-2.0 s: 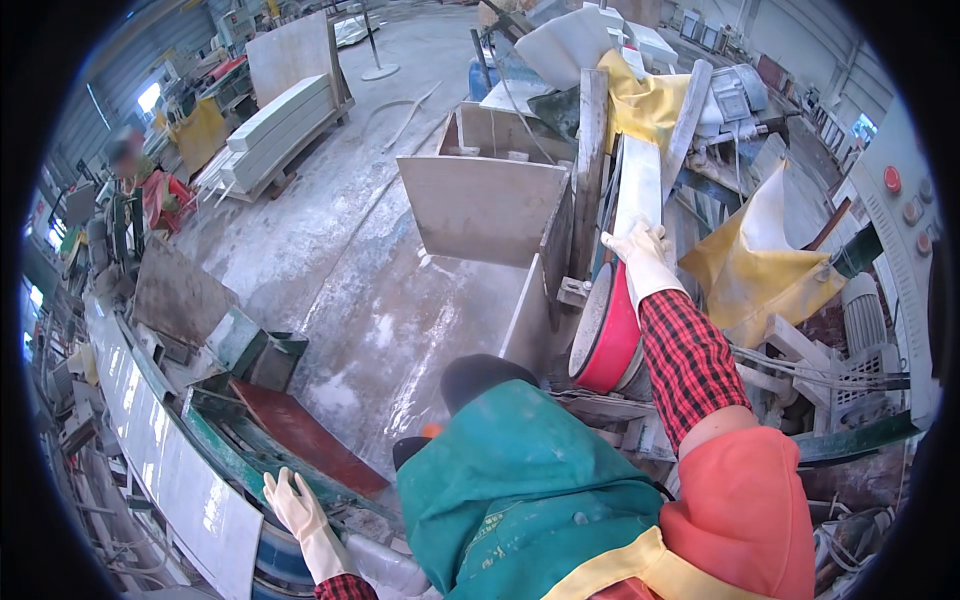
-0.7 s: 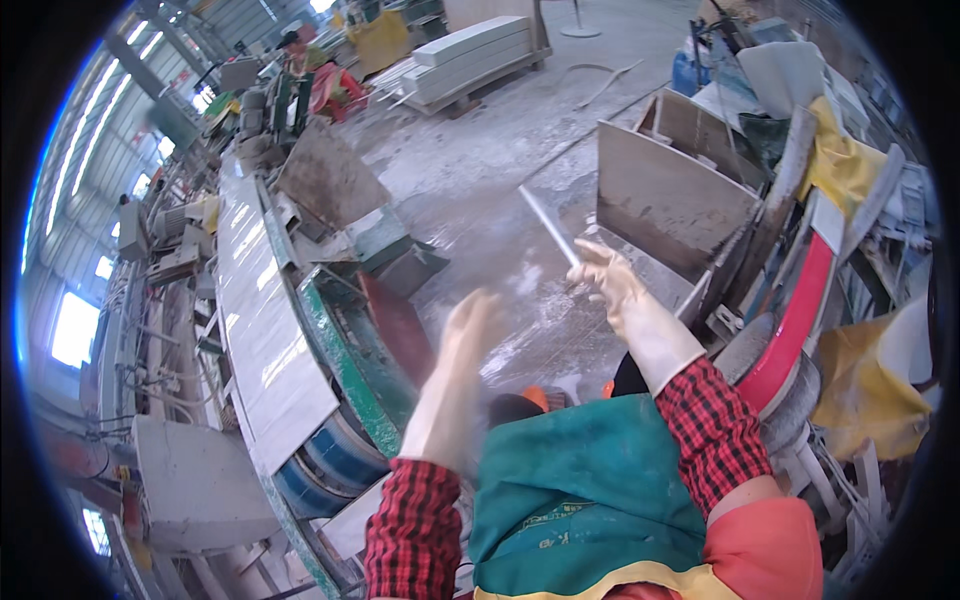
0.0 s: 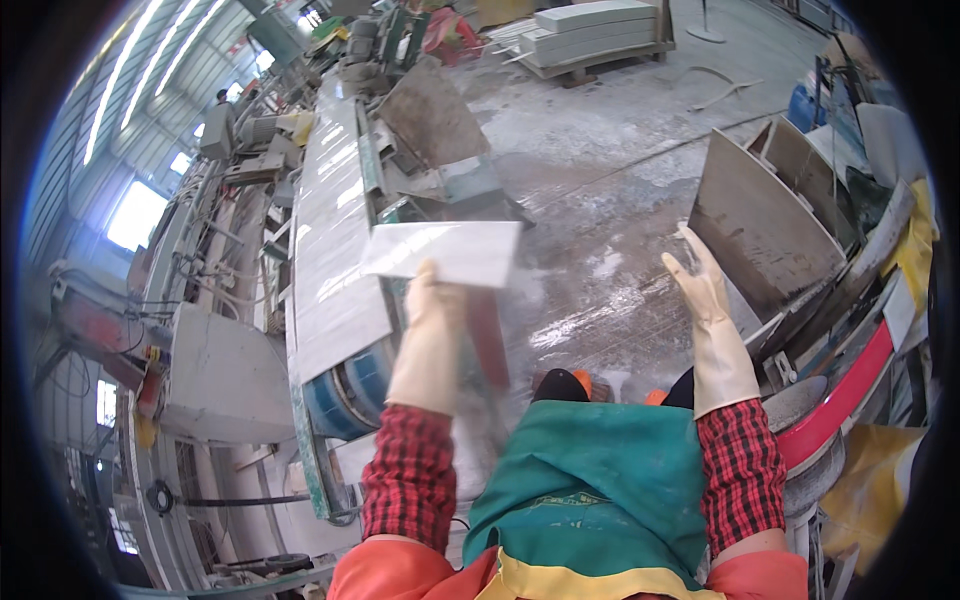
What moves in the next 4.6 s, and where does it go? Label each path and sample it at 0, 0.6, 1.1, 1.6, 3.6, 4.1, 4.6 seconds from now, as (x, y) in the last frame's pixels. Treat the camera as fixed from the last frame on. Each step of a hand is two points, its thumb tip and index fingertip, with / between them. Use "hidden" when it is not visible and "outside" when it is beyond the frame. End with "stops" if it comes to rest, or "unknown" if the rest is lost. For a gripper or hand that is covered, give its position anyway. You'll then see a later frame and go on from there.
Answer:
white marble tile: (442, 252) (359, 380) (360, 377) (359, 375) (348, 360) stops
left hand: (430, 265)/(443, 252) (345, 390)/(360, 385) (351, 378)/(366, 374) (354, 373)/(360, 376) (458, 346)/(449, 321) (458, 346)/(449, 321) unknown
right hand: (663, 260)/(681, 229) (665, 274)/(674, 252) (669, 277)/(677, 256) (663, 277)/(668, 256) unknown

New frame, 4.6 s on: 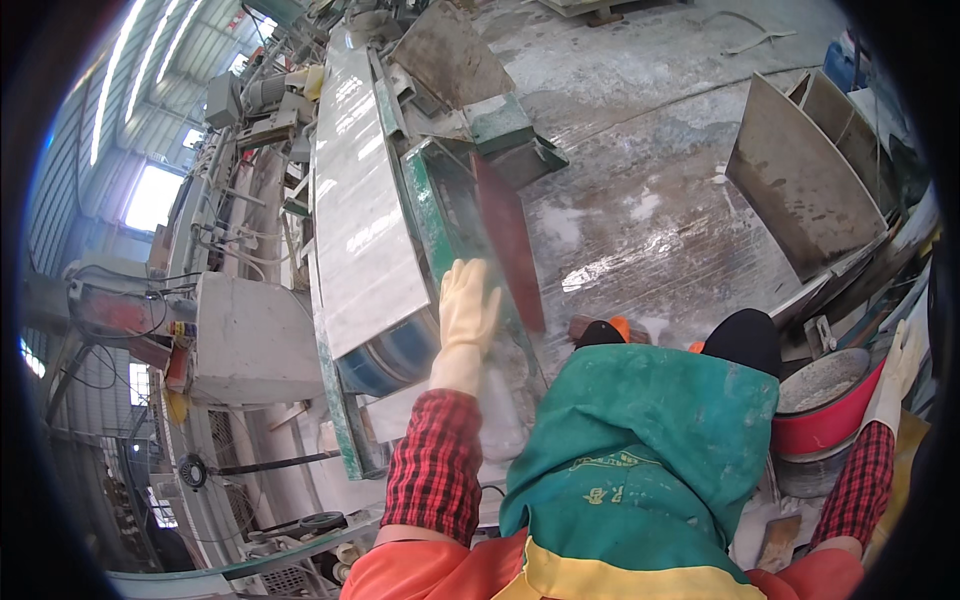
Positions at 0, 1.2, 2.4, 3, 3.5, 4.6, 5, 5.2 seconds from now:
white marble tile: (914, 322) (914, 322) (914, 322) (914, 322) (916, 331) (724, 206) (723, 200) (720, 174)
right hand: (904, 325)/(919, 321) (895, 332)/(912, 329) (887, 340)/(905, 336) (884, 339)/(901, 340) (888, 345)/(909, 357) (736, 195)/(733, 211) (710, 205)/(714, 211) (705, 217)/(711, 195)

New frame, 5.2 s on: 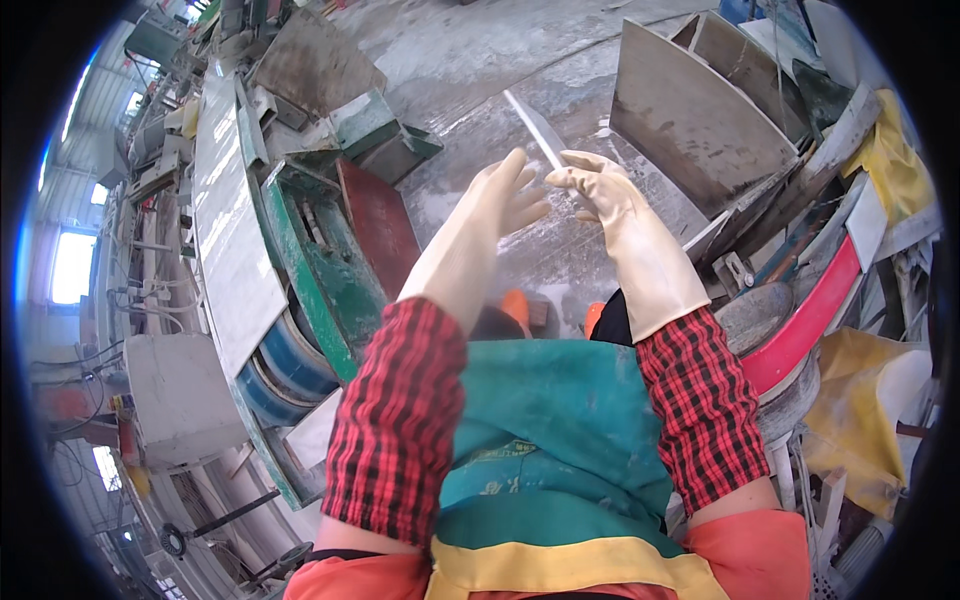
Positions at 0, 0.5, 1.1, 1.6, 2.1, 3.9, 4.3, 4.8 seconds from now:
white marble tile: (540, 136) (406, 144) (270, 378) (279, 355) (273, 356) (255, 350) stops
left hand: (512, 156)/(520, 165) (386, 146)/(396, 140) (272, 385)/(278, 372) (280, 364)/(284, 355) (266, 358)/(279, 355) (355, 300)/(346, 282) (355, 300)/(347, 283) (349, 305)/(347, 282)
right hand: (546, 184)/(558, 157) (555, 149)/(577, 119) (582, 151)/(587, 139) (608, 163)/(618, 151) (593, 165)/(602, 153) (826, 250)/(844, 240) (822, 253)/(841, 244) (819, 257)/(840, 246)

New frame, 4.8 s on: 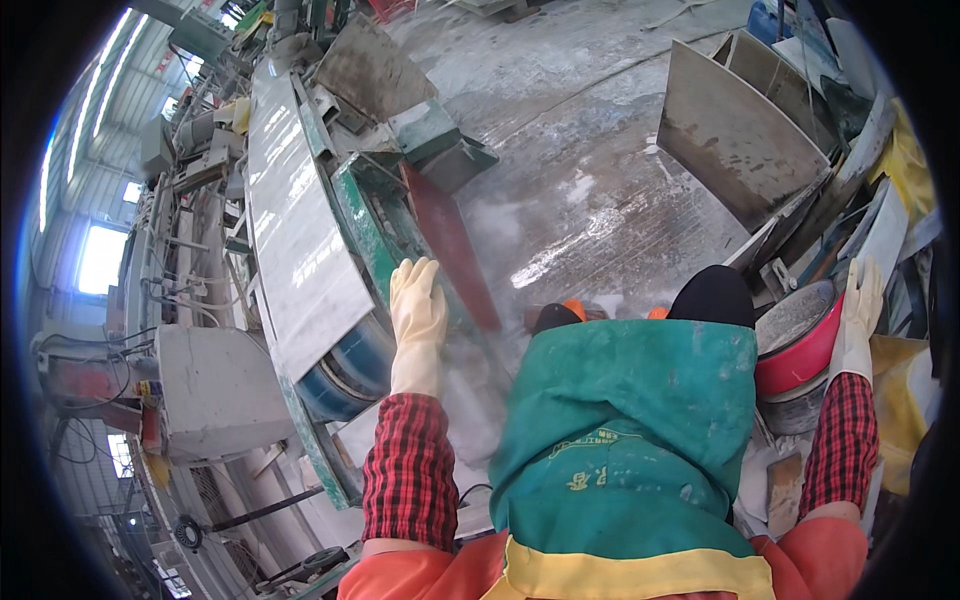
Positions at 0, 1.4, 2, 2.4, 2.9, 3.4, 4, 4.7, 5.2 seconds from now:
white marble tile: (882, 246) (882, 246) (879, 256) (884, 238) (663, 144) (655, 154) (615, 129) (325, 340) (343, 348)
left hand: (433, 286)/(433, 263) (438, 282)/(438, 262) (440, 280)/(439, 267) (443, 282)/(440, 269) (437, 282)/(439, 267) (445, 278)/(449, 260) (603, 128)/(602, 137) (325, 359)/(319, 345) (342, 365)/(340, 356)
right hand: (856, 265)/(873, 255) (849, 277)/(867, 269) (847, 264)/(872, 271) (888, 231)/(891, 237) (699, 132)/(698, 140) (646, 162)/(651, 164) (629, 196)/(625, 153) (646, 149)/(647, 136) (669, 164)/(668, 153)

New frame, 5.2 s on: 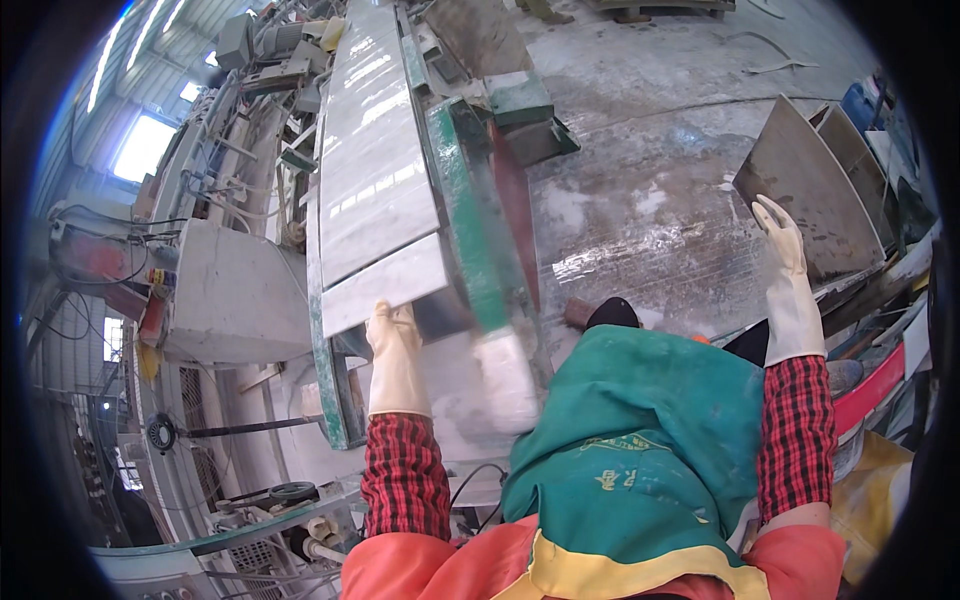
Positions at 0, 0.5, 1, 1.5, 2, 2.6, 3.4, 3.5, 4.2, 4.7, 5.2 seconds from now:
white marble tile: (386, 285) (389, 279) (383, 280) (385, 277) (385, 272) (382, 258) stops
white marble tile: (917, 336) (917, 336) (917, 336) (917, 336) (917, 336) (917, 336) (917, 336) (917, 336) (905, 354) (902, 237) (721, 169)
left hand: (380, 301)/(379, 292) (380, 287)/(388, 286) (376, 283)/(383, 282) (383, 280)/(390, 293) (384, 289)/(393, 303) (520, 248)/(511, 219) (523, 249)/(517, 228) (522, 250)/(515, 230) (528, 245)/(523, 230) (525, 247)/(520, 228) (516, 248)/(513, 231)
right hand: (757, 206)/(756, 196) (760, 208)/(759, 200) (755, 207)/(754, 198) (750, 208)/(751, 198) (861, 256)/(875, 243) (886, 339)/(899, 340) (888, 348)/(899, 352) (887, 346)/(898, 349) (875, 367)/(891, 374) (897, 272)/(903, 266) (732, 189)/(738, 181)

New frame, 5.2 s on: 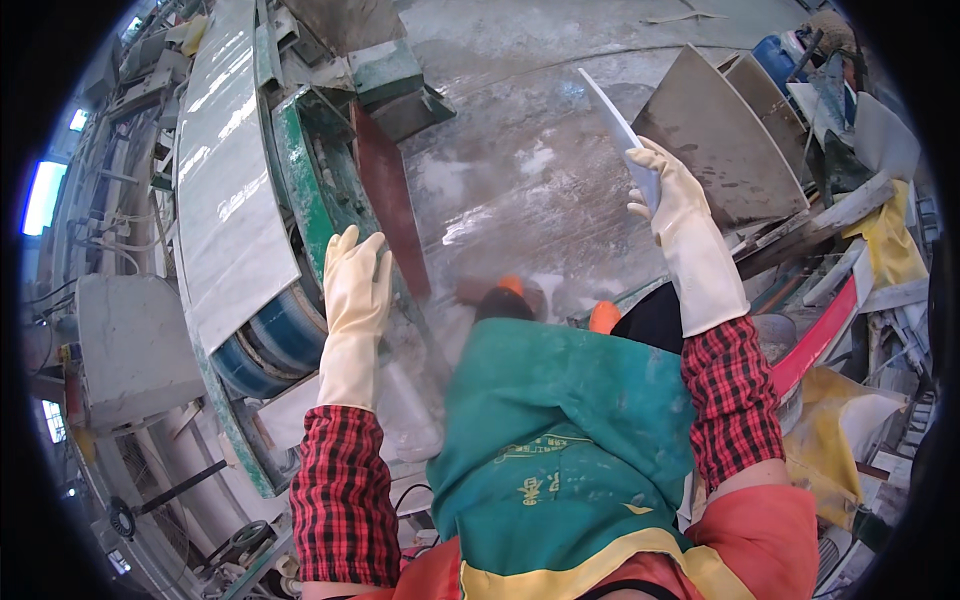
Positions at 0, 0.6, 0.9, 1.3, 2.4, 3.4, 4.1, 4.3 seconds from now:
white marble tile: (622, 139) (627, 133) (622, 114) (620, 154) (268, 207) (264, 307) (261, 314) (264, 315)
left hand: (384, 254)/(377, 234) (382, 254)/(377, 237) (382, 255)/(377, 236) (381, 255)/(377, 236) (250, 236)/(259, 221) (253, 322)/(261, 310) (254, 321)/(275, 336) (251, 329)/(263, 340)
right hand: (633, 152)/(639, 140) (632, 146)/(633, 137) (625, 139)/(622, 122) (620, 163)/(614, 155) (632, 149)/(651, 118) (644, 164)/(652, 147) (670, 157)/(672, 144) (768, 192)/(778, 177)

